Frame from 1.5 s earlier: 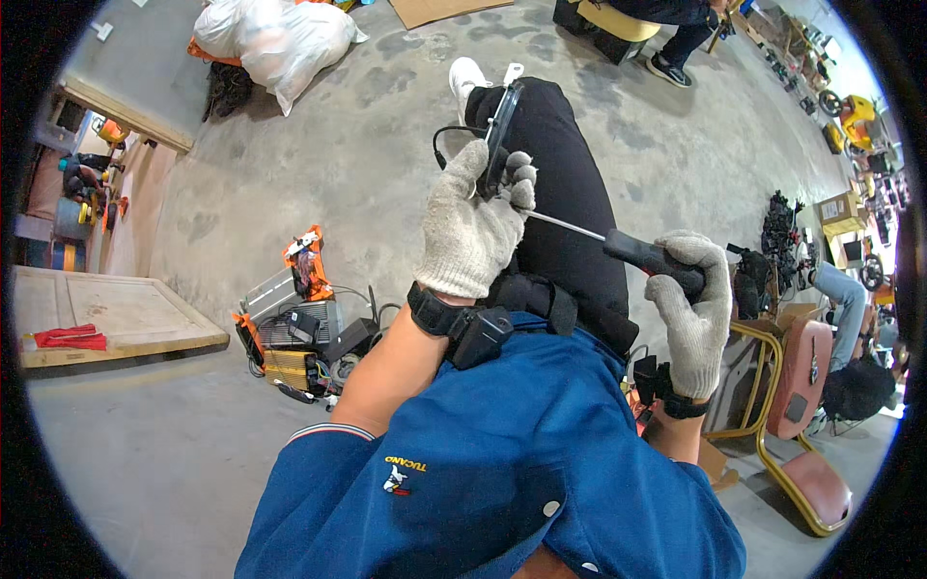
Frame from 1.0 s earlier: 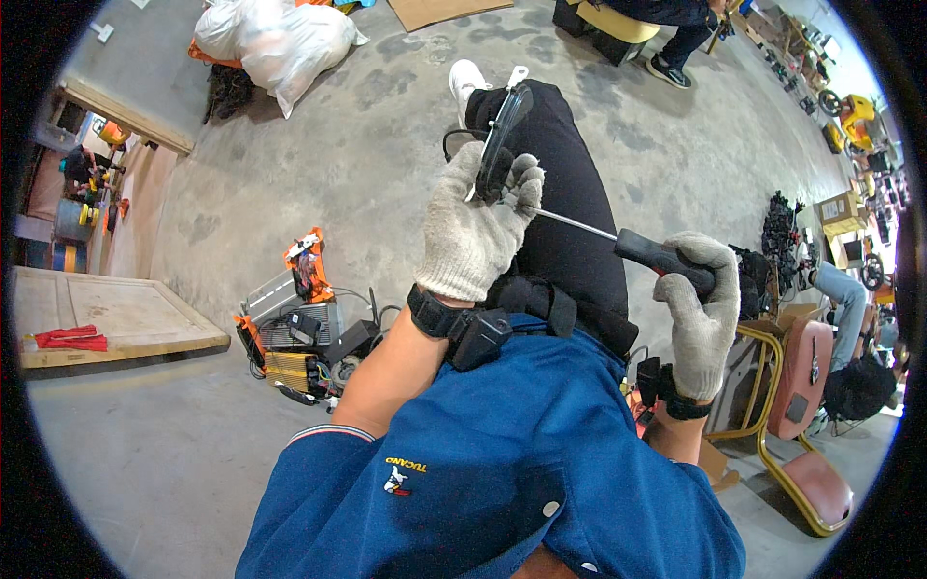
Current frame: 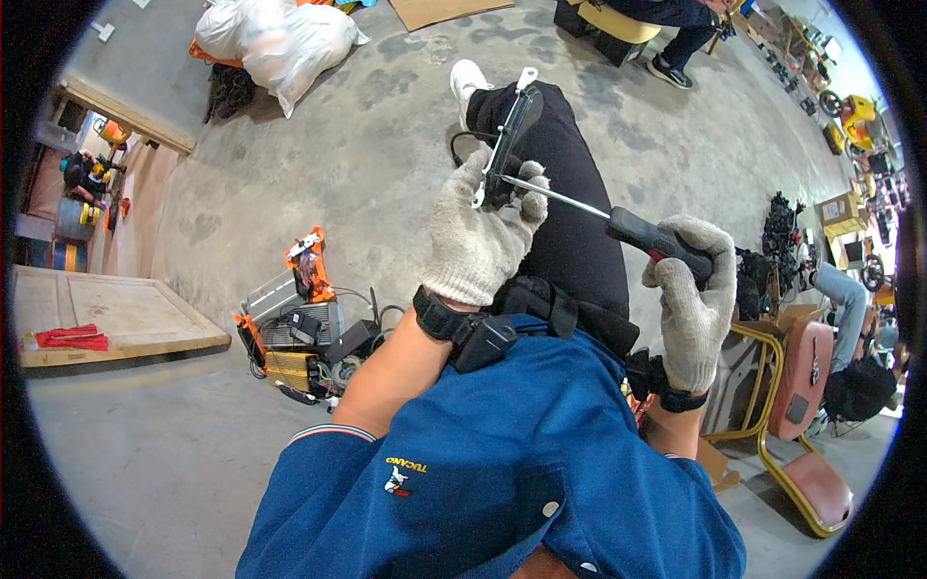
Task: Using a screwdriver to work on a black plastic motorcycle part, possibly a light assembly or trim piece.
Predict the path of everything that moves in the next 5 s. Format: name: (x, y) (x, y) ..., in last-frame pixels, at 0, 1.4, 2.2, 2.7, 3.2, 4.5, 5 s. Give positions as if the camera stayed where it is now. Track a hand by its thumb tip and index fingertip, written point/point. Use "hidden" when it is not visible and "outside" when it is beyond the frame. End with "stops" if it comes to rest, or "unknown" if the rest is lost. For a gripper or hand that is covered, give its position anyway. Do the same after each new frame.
black plastic light assembly with metal bracket and cable: (508, 142) (519, 143) (533, 146) (530, 149) (532, 157) (514, 158) (484, 156)
left hand: (473, 157)/(517, 156) (486, 160)/(520, 160) (498, 160)/(526, 168) (496, 161)/(526, 165) (502, 163)/(546, 171) (491, 153)/(534, 165) (462, 153)/(508, 149)
right hand: (663, 259)/(681, 230) (665, 256)/(678, 218) (669, 263)/(675, 227) (687, 247)/(686, 218) (684, 260)/(682, 226) (682, 249)/(676, 220) (673, 263)/(676, 237)

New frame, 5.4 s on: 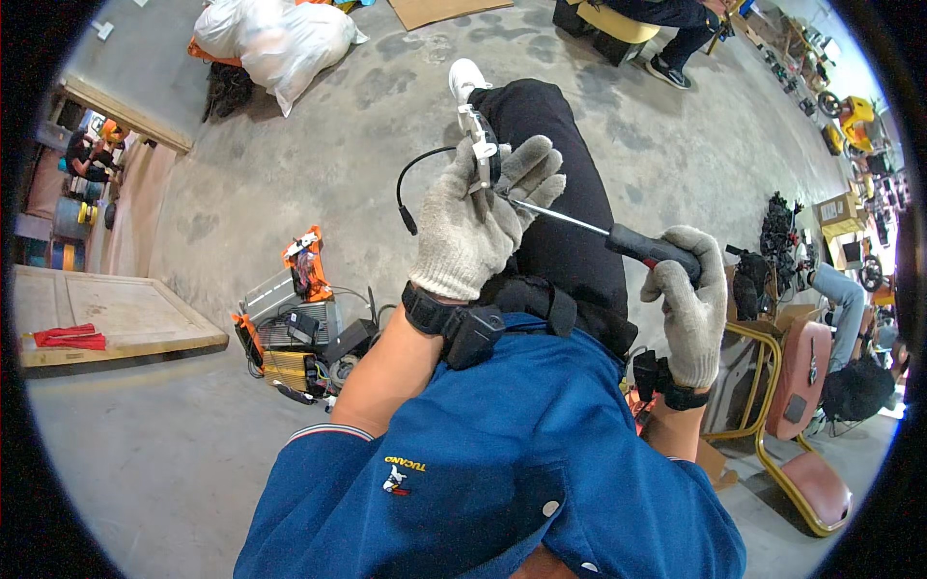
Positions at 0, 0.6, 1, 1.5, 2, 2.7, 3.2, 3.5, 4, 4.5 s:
left hand: (461, 152)/(505, 148) (463, 152)/(508, 150) (458, 150)/(500, 152) (458, 152)/(497, 160) (462, 151)/(503, 159) (457, 147)/(501, 157) (464, 148)/(507, 161) stops

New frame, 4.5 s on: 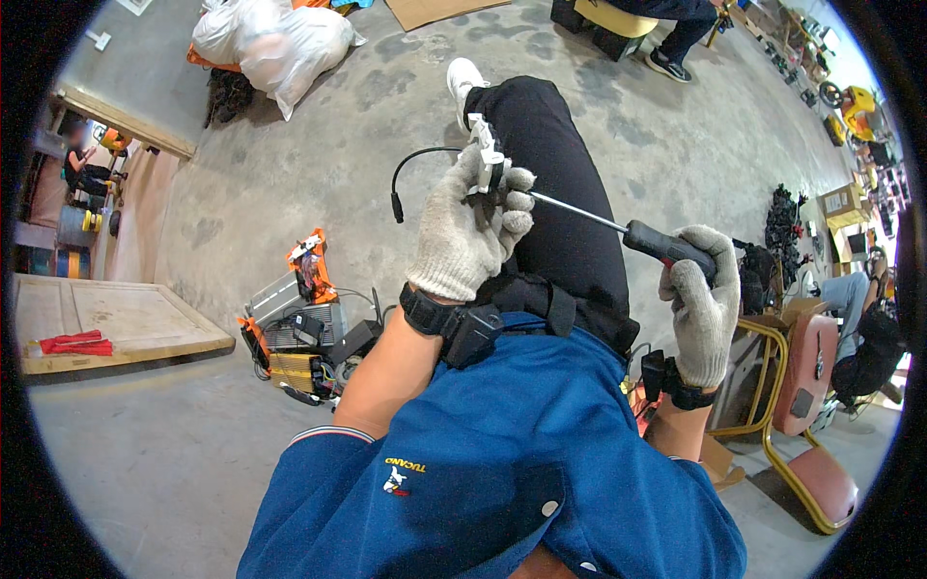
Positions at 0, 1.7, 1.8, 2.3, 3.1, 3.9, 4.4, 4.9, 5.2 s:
black plastic light assembly with metal bracket and cable: (487, 155) (494, 151) (494, 151) (501, 153) (503, 154) (499, 152) (501, 150) stops
screwdriver with black and red handle: (637, 237) (624, 236) (621, 236) stops
left hand: (461, 150)/(504, 166) (465, 156)/(512, 174) (468, 156)/(512, 175) (479, 158)/(521, 179) (483, 160)/(521, 178) (484, 157)/(516, 173) (485, 158)/(515, 174) (488, 162)/(518, 177) (493, 163)/(515, 175)
right hand: (679, 265)/(686, 237) (671, 265)/(680, 232) (670, 264)/(679, 232) (667, 269)/(680, 227) (656, 275)/(664, 227) (660, 265)/(679, 211) (664, 255)/(664, 221) (661, 269)/(672, 218) (663, 250)/(669, 215)

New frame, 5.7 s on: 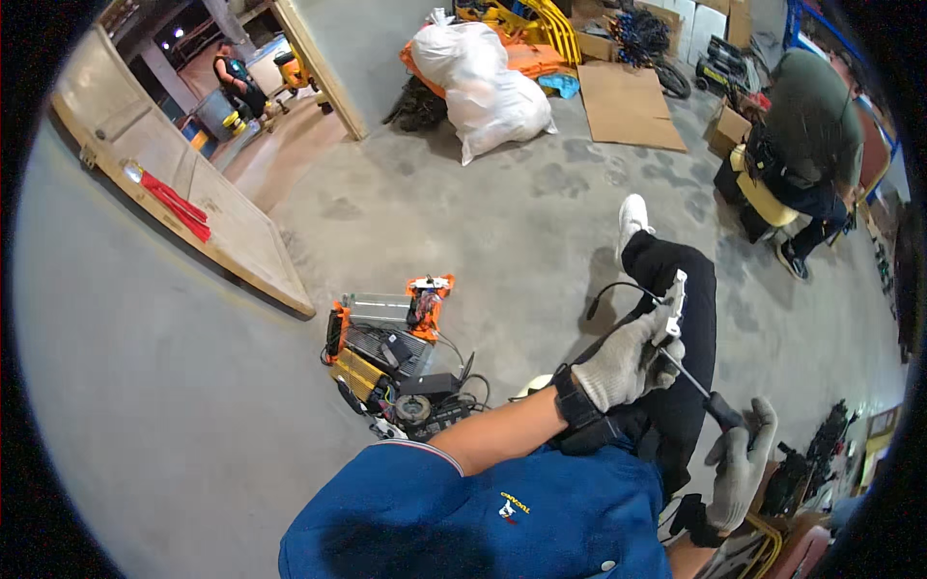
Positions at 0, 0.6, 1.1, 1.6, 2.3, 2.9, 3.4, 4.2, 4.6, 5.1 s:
black plastic light assembly with metal bracket and cable: (674, 311) (672, 308) (670, 306) (662, 299) (639, 293) (645, 288) stops
left hand: (660, 304)/(668, 331) (663, 302)/(669, 326) (661, 302)/(669, 324) (644, 300)/(656, 327) (630, 295)/(642, 315) (628, 287)/(667, 301) (629, 279)/(663, 306) (629, 278)/(664, 306) (630, 282)/(664, 305) (636, 288)/(668, 308)
right hand: (737, 431)/(760, 399) (737, 425)/(759, 392) (739, 418)/(749, 392) (718, 425)/(744, 393) (727, 428)/(729, 410) (715, 437)/(727, 415) stops

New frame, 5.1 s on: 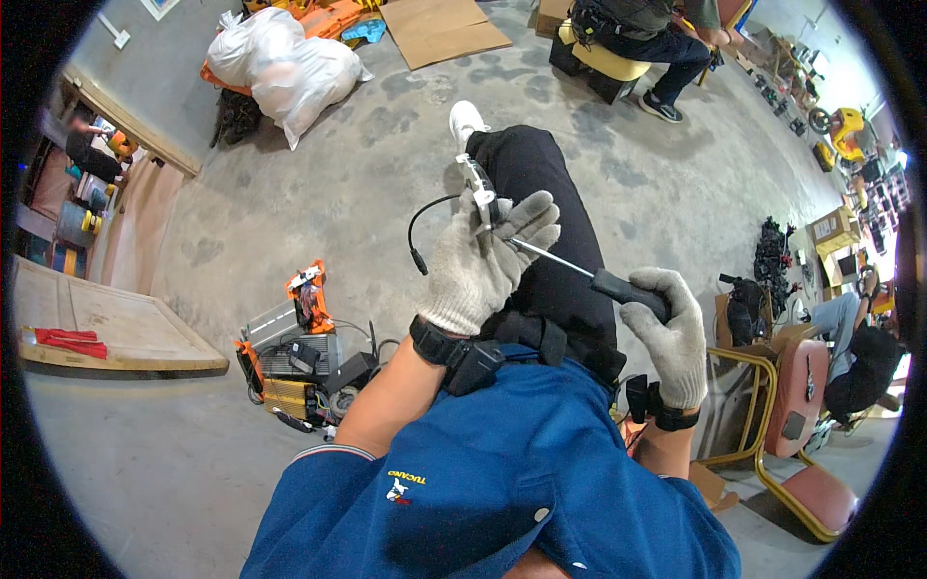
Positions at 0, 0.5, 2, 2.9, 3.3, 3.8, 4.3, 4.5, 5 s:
black plastic light assembly with metal bracket and cable: (479, 190) (488, 195) (614, 277) (633, 309) (561, 227) (439, 197) (451, 215) (454, 218) (469, 225)
screwdriver with black and red handle: (604, 282) (605, 286) (652, 141) (584, 135) (608, 168) (636, 212) (627, 236) (624, 241) (619, 243)
left hand: (464, 196)/(506, 202) (471, 197)/(509, 209) (592, 264)/(601, 316) (605, 325)/(666, 266) (561, 309)/(580, 193) (391, 185)/(462, 180) (423, 196)/(477, 210) (424, 195)/(481, 208) (436, 203)/(486, 210)
right hand: (627, 311)/(636, 283) (625, 316)/(635, 287) (676, 177)/(639, 171) (628, 181)/(593, 157) (569, 179)/(553, 172) (676, 248)/(670, 215) (674, 274)/(686, 240) (668, 278)/(685, 242) (660, 279)/(684, 244)

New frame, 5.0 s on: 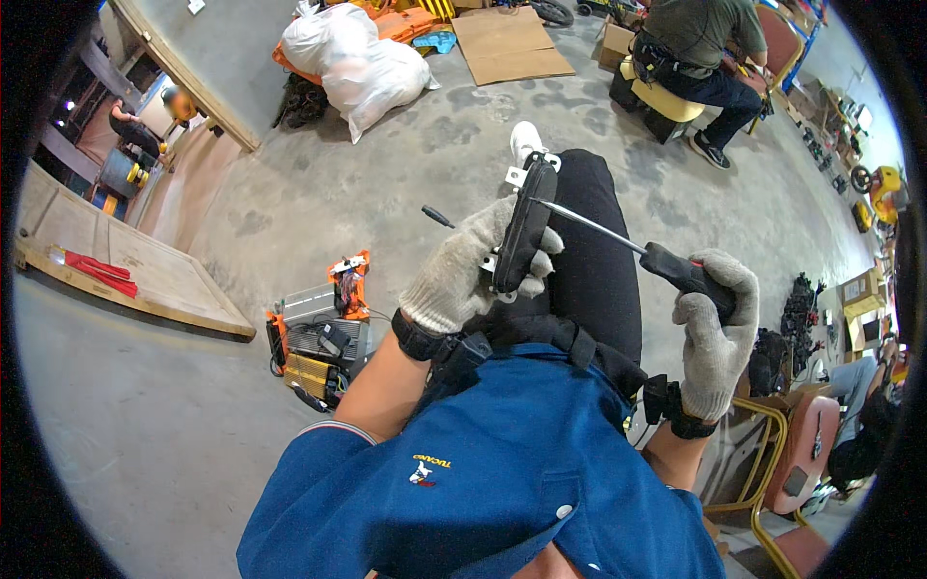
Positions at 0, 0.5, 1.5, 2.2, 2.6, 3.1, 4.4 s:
black plastic light assembly with metal bracket and cable: (524, 226) (529, 224) (532, 225) (529, 234) (530, 237) (527, 231) (581, 218)
screwdriver with black and red handle: (653, 259) (652, 259) (659, 260) (646, 256) (647, 258) (650, 253) (712, 258)
left hand: (499, 201)/(541, 215) (507, 200)/(544, 216) (522, 208)/(548, 212) (520, 206)/(550, 220) (519, 208)/(545, 224) (513, 204)/(545, 211) (584, 195)/(602, 207)
right hand: (686, 296)/(710, 266) (687, 296)/(709, 264) (690, 305)/(715, 271) (695, 283)/(709, 248) (686, 287)/(702, 249) (678, 289)/(715, 236) (732, 270)/(743, 246)

